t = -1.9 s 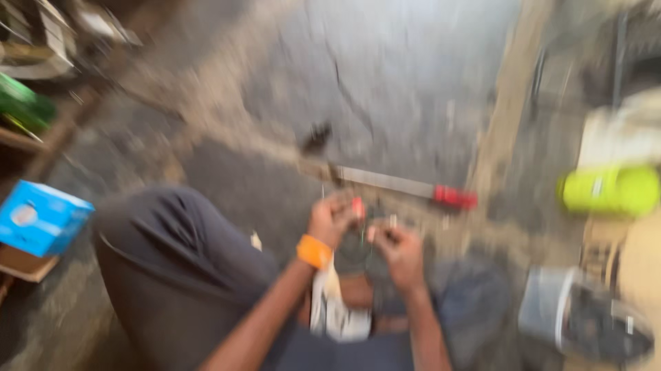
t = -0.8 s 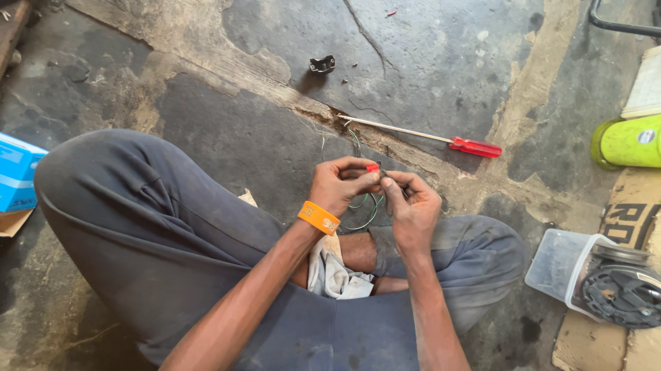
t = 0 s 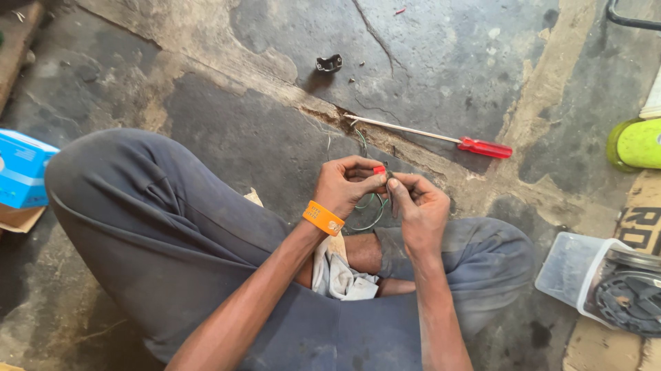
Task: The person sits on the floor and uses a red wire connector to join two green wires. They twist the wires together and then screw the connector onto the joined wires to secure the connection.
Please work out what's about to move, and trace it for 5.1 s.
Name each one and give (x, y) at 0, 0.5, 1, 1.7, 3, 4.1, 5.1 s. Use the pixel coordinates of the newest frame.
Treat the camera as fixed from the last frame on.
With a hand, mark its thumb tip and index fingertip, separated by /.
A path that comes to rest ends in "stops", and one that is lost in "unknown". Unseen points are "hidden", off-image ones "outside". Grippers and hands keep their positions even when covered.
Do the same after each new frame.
thin dark metal blade: (389, 177) (393, 184) (390, 177) (387, 175) (407, 181) (399, 182) (398, 179)
left hand: (384, 179)/(384, 168) (381, 174)/(384, 164) (382, 178)/(384, 167) (380, 177)/(380, 165) (384, 174)/(397, 162) stops
right hand: (392, 181)/(389, 176) (395, 181)/(393, 174) (393, 180)/(391, 174) (391, 179)/(388, 173) (402, 182)/(404, 173) stops

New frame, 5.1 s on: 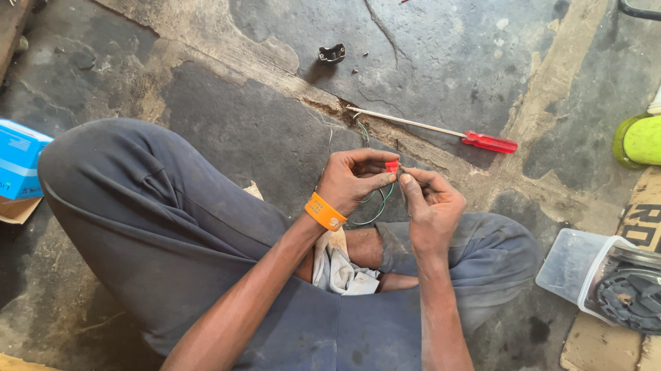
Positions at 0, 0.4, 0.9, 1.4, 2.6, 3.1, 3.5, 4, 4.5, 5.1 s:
small red plastic connector: (391, 167) (389, 166) (392, 164) (394, 176) (401, 176) (393, 171) (399, 183) (395, 171) (395, 186) (396, 178)
thin dark metal blade: (401, 174) (399, 178) (415, 181) (417, 179) (424, 181) (401, 182) (409, 184) (403, 184) (401, 180) (415, 181)
left hand: (392, 178)/(396, 158) (388, 174)/(391, 157) (384, 161)/(395, 157) (388, 166)/(397, 183) (396, 182)/(406, 166) (390, 180)/(396, 162) (396, 186)/(404, 178) (391, 183)/(397, 162) (392, 185)/(401, 183) (389, 180)/(399, 168)

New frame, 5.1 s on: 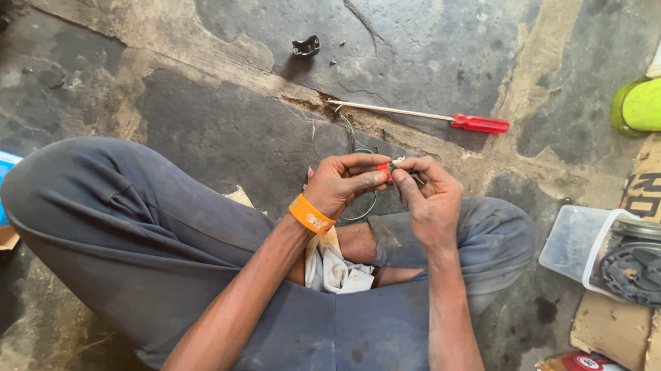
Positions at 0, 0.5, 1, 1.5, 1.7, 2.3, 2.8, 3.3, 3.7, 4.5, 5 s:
small red plastic connector: (384, 171) (380, 165) (388, 167) (379, 163) (380, 169) (381, 167) (368, 141) (371, 150) stops
thin dark metal blade: (405, 173) (398, 172) (405, 177) (398, 173) (405, 176) (402, 175) (403, 170) (403, 166) (403, 156) (380, 153) (380, 153)
left hand: (377, 175)/(387, 160) (378, 175)/(382, 157) (383, 179)/(391, 157) (378, 174)/(383, 155) (385, 183)/(386, 166) (380, 177)/(386, 158) (357, 146)/(364, 130) (366, 154)/(372, 138) (370, 161)/(376, 144) stops
right hand: (397, 175)/(397, 168) (392, 173)/(396, 169) (409, 167)/(408, 161) (390, 172)/(392, 168) (389, 169)/(391, 167) (391, 168)/(389, 157) (355, 190)/(355, 186) (432, 172)/(420, 163) (402, 167)/(415, 150) (383, 171)/(387, 152) (383, 168)/(387, 148)

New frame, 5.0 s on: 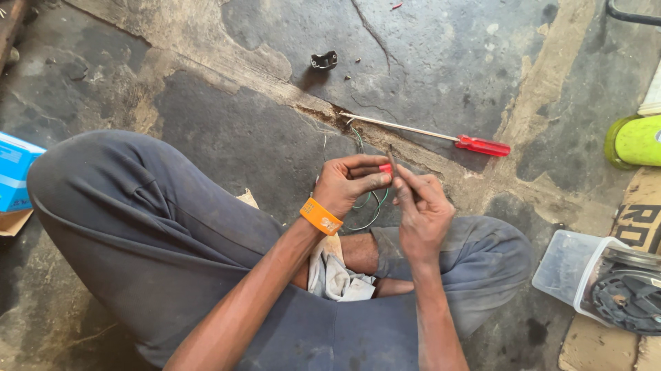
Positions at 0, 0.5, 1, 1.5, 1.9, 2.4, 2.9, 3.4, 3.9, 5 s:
small red plastic connector: (385, 169) (379, 166) (377, 157) (393, 165) (394, 167) (389, 164) (385, 173) (389, 175) (388, 184) (382, 179)
thin dark metal blade: (393, 168) (386, 169) (388, 168) (427, 182) (420, 183) (392, 170) (390, 168) (403, 174) (403, 176) (392, 175)
left hand: (383, 177)/(387, 160) (379, 174)/(383, 159) (374, 165)/(380, 150) (378, 167)/(399, 146) (378, 167)/(404, 148) (381, 173)/(389, 152) (384, 183)/(389, 165) (390, 183)/(395, 159) (393, 193)/(392, 169) (386, 188)/(384, 166)
right hand: (395, 183)/(401, 164) (396, 187)/(393, 165) (390, 184)/(390, 168) (439, 189)/(432, 177) (426, 184)/(421, 172) (396, 183)/(397, 169) (394, 176)/(393, 163) (412, 181)/(406, 172) (412, 179)/(403, 170) (399, 183)/(398, 178)

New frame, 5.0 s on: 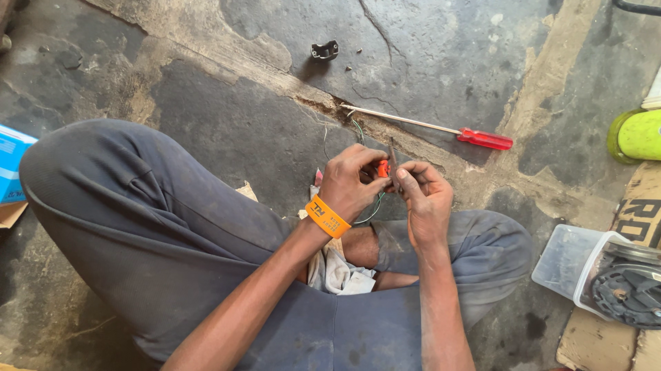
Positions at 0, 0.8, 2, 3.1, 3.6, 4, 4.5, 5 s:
small red plastic connector: (383, 168) (394, 171) (415, 203) (386, 167) stops
thin dark metal blade: (393, 165) (423, 186) (443, 172) (409, 169) (397, 176) (393, 170) stops
left hand: (387, 178)/(385, 155) (393, 176)/(399, 161) (405, 202)/(423, 198) (380, 166)/(392, 154) (382, 174)/(388, 161) (379, 170)/(385, 161) stops
right hand: (400, 173)/(399, 168) (400, 179)/(404, 168) (431, 172)/(430, 172) (403, 178)/(409, 160) (399, 178)/(405, 164) (396, 174)/(398, 162) (398, 171)/(399, 163) (398, 169)/(398, 164)

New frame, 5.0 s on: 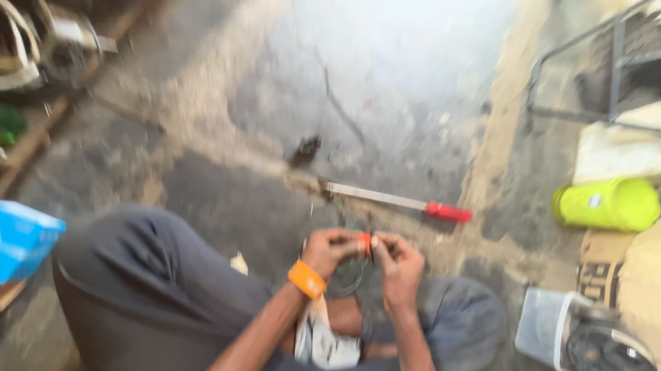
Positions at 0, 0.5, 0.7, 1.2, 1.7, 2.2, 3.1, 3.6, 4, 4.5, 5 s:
small red plastic connector: (365, 243) (364, 243) (371, 244) (378, 256) (364, 236) (371, 246) (376, 253) (380, 257) (368, 243) (363, 247) (366, 250)
thin dark metal blade: (373, 239) (381, 246) (390, 249) (391, 241) (374, 252) (379, 250) (390, 253) (399, 244) (378, 247) (385, 246) (366, 242)
left hand: (360, 246)/(364, 240) (357, 244)/(366, 237) (359, 244)/(369, 233) (372, 257)/(378, 250) (358, 238)/(362, 230) (363, 245)/(368, 237) (368, 253)/(375, 246) (373, 259)/(380, 253) (363, 244)/(369, 233) (360, 239)/(360, 234) (362, 243)/(362, 240)
right hand: (375, 242)/(375, 237) (388, 246)/(387, 239) (395, 251)/(393, 240) (392, 240)/(392, 237) (376, 256)/(377, 251) (380, 250)/(380, 243) (393, 250)/(394, 247) (403, 244)/(403, 242) (382, 250)/(385, 245) (387, 246)/(391, 230) (371, 248)/(368, 234)

